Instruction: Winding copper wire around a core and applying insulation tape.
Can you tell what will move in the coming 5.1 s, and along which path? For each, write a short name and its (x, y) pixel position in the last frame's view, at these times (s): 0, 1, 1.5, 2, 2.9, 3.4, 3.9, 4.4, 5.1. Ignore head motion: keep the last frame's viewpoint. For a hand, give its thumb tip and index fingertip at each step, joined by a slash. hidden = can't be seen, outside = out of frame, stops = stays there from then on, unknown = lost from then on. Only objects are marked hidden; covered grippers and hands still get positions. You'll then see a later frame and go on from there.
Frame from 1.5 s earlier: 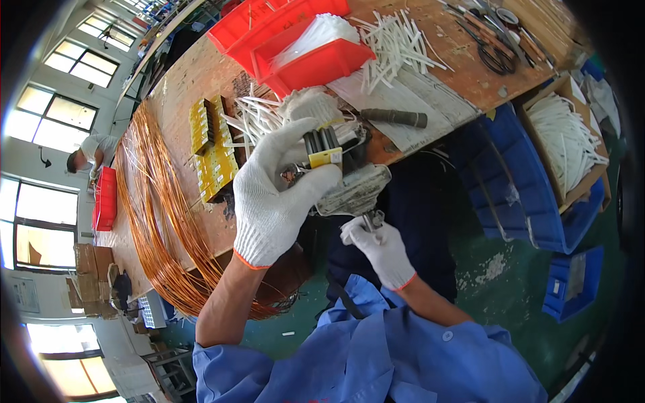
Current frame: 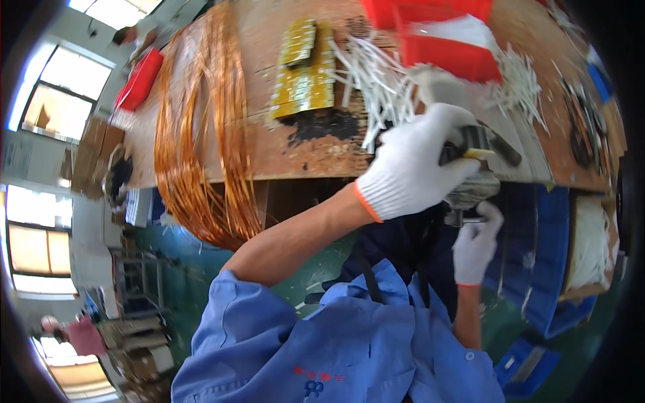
copper wire strand: hidden hidden (410, 265) (377, 212) (437, 267) (451, 255) (443, 255) (442, 264) (446, 273)
left hand: (466, 167)/(463, 116) (290, 215)/(303, 217) (386, 238)/(405, 198) (349, 166)/(366, 173) (343, 150)/(361, 152) (391, 105)/(396, 100) (413, 223)/(400, 245) (420, 261)/(423, 238) (413, 245)/(411, 265)
right hand: (475, 223)/(485, 203) (306, 287)/(292, 218) (451, 317)/(443, 306) (499, 331)/(502, 318) (448, 291)/(445, 282) (469, 278)/(469, 264) (464, 273)/(461, 256) (446, 272)/(448, 260) (452, 282)/(448, 272)

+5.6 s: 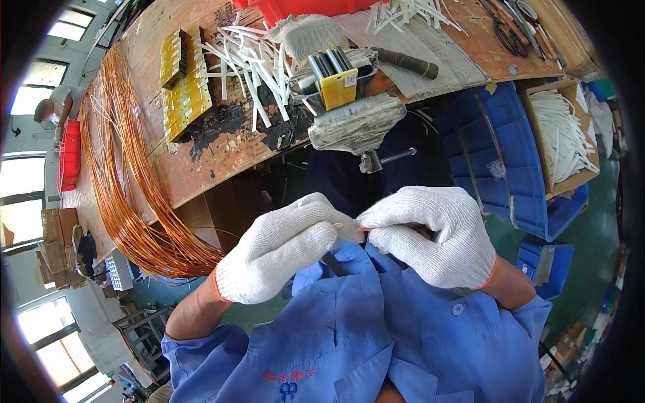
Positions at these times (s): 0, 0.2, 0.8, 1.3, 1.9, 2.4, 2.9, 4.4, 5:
copper wire strand: (363, 230) (358, 234) (350, 233) (344, 226) (348, 236) (345, 239) (344, 242) (390, 217) (424, 212)
white insulating sleeve: (338, 227) (336, 234) (341, 232) (336, 225) (341, 237) (276, 233) (228, 228) (282, 187) (319, 178)
left hand: (332, 232)/(351, 235) (332, 243)/(348, 239) (336, 242)/(344, 216) (321, 233)/(330, 205) (323, 243)/(337, 230) (336, 258)/(328, 250) (323, 255)/(306, 245) (365, 217)/(373, 187) (393, 230)/(380, 218)
right hand: (377, 236)/(368, 223) (371, 242)/(361, 229) (364, 243)/(352, 229) (358, 235)/(352, 221) (348, 248)/(338, 188) (343, 251)/(322, 201) (357, 248)/(357, 238) (404, 221)/(398, 214) (441, 229)/(423, 216)

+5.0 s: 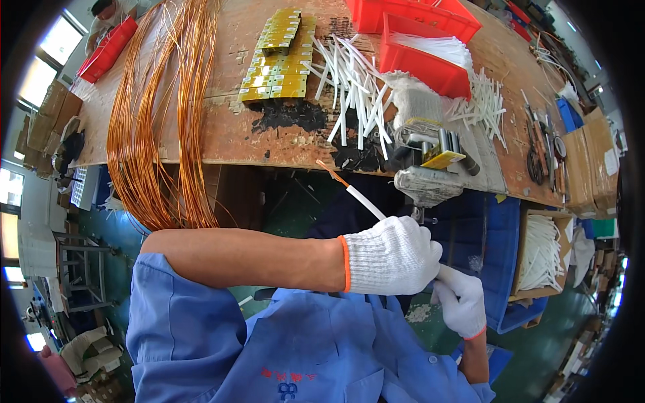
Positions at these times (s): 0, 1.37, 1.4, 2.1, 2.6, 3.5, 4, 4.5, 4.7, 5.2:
copper wire strand: (435, 267) (464, 165) (467, 167) (458, 169) (458, 167) (456, 184) (455, 180) (458, 185) (460, 185) (455, 183)
white insulating sleeve: (373, 209) (429, 209) (432, 211) (434, 187) (432, 208) (424, 242) (417, 263) (404, 208) (406, 202) (422, 216)
left hand: (412, 271)/(407, 258) (409, 178)/(412, 151) (407, 179)/(412, 150) (409, 173)/(411, 150) (407, 183)/(411, 149) (411, 191)/(419, 160) (411, 189)/(415, 156) (408, 184)/(408, 151) (413, 186)/(419, 149) (413, 189)/(413, 157)
right hand: (438, 285)/(429, 271) (451, 217)/(452, 201) (445, 225)/(446, 208) (402, 228)/(414, 228) (450, 212)/(451, 205) (465, 203)/(463, 189) (464, 198)/(463, 187) (468, 199)/(463, 189) (468, 198)/(464, 187) (472, 194)/(466, 184)

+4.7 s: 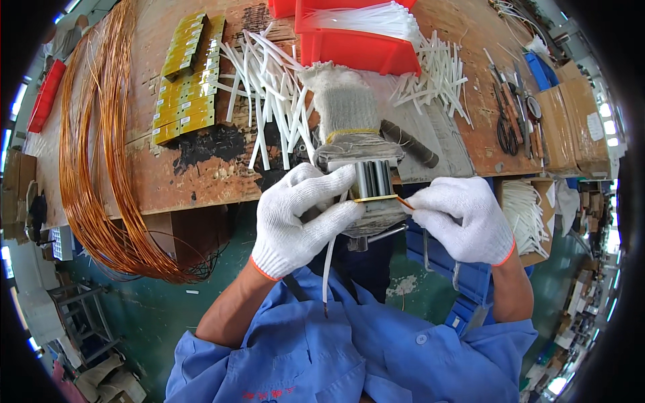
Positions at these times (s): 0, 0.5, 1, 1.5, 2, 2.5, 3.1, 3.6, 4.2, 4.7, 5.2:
copper wire strand: (406, 204) (401, 200) (415, 205) (419, 195) (418, 192) (416, 191) (413, 189) (447, 203) (358, 198) (365, 208) (372, 219)
white insulating sleeve: (330, 252) (352, 263) (349, 264) (351, 265) (345, 271) (347, 273) (354, 275) (342, 194) (351, 273) stops
white cable tie: hidden hidden hidden hidden (528, 121) (366, 241) (380, 198) stops
left hand: (347, 212)/(348, 168) (350, 211)/(341, 180) (344, 218)/(342, 187) (350, 207)/(344, 173) (353, 203)/(341, 166) (360, 210)/(344, 165) (359, 196)/(348, 164) (360, 199)/(334, 156) (355, 199)/(328, 158) (346, 200)/(320, 173) (360, 193)/(348, 160)
right hand: (419, 217)/(413, 204) (424, 210)/(415, 198) (408, 42)/(410, 45) (407, 42)/(405, 45) (566, 124)/(554, 125) (391, 192)/(401, 176) (427, 189)/(426, 146) (334, 249)/(329, 217) (409, 179)/(415, 180) (320, 207)/(329, 183) (380, 283)/(386, 266)

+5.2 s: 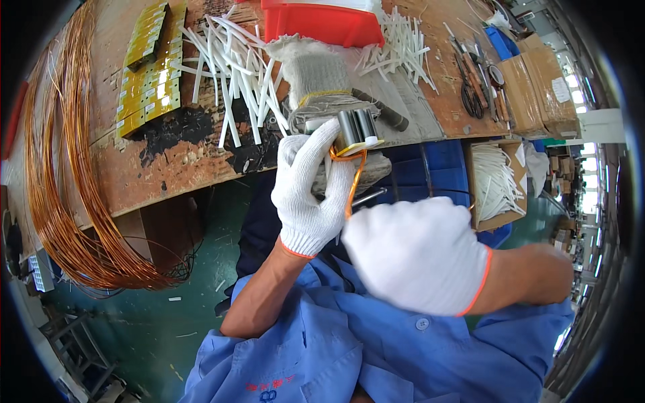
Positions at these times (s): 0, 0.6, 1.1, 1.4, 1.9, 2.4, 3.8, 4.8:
copper wire strand: (356, 179) (369, 178) (353, 154) (358, 159) (368, 169) (344, 150) (338, 143) (361, 152)
left hand: (338, 158)/(324, 125) (340, 160)/(331, 129) (334, 158)/(325, 116) (348, 171)/(321, 134) (374, 164)/(353, 122) (375, 160)/(350, 129) (358, 153)/(341, 126) (372, 168)/(346, 127)
right hand: (374, 244)/(377, 226) (388, 253)/(387, 228) (402, 189)/(409, 187) (295, 205)/(298, 180) (390, 248)/(390, 232) (399, 171)/(405, 175) (341, 100)/(372, 112) (389, 237)/(393, 223)

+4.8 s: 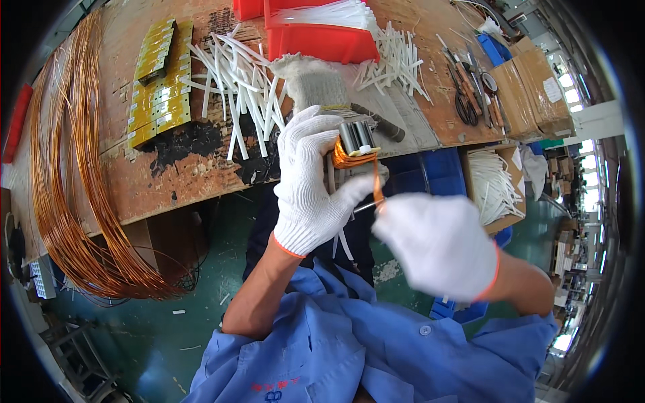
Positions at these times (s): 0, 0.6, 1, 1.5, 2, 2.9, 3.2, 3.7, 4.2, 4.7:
left hand: (367, 174)/(341, 137) (373, 180)/(334, 139) (361, 164)/(324, 144) (346, 165)/(304, 141) (366, 179)/(326, 146) (346, 169)/(314, 140) (349, 168)/(318, 135) (345, 169)/(326, 138) (359, 170)/(327, 140) (353, 171)/(321, 133)
right hand: (386, 236)/(388, 222) (395, 235)/(393, 228) (340, 108)/(352, 112) (293, 157)/(295, 145) (345, 248)/(352, 238) (381, 160)/(389, 170) (327, 239)/(321, 215) (382, 197)/(395, 195) (315, 187)/(311, 169) (378, 160)/(392, 173)

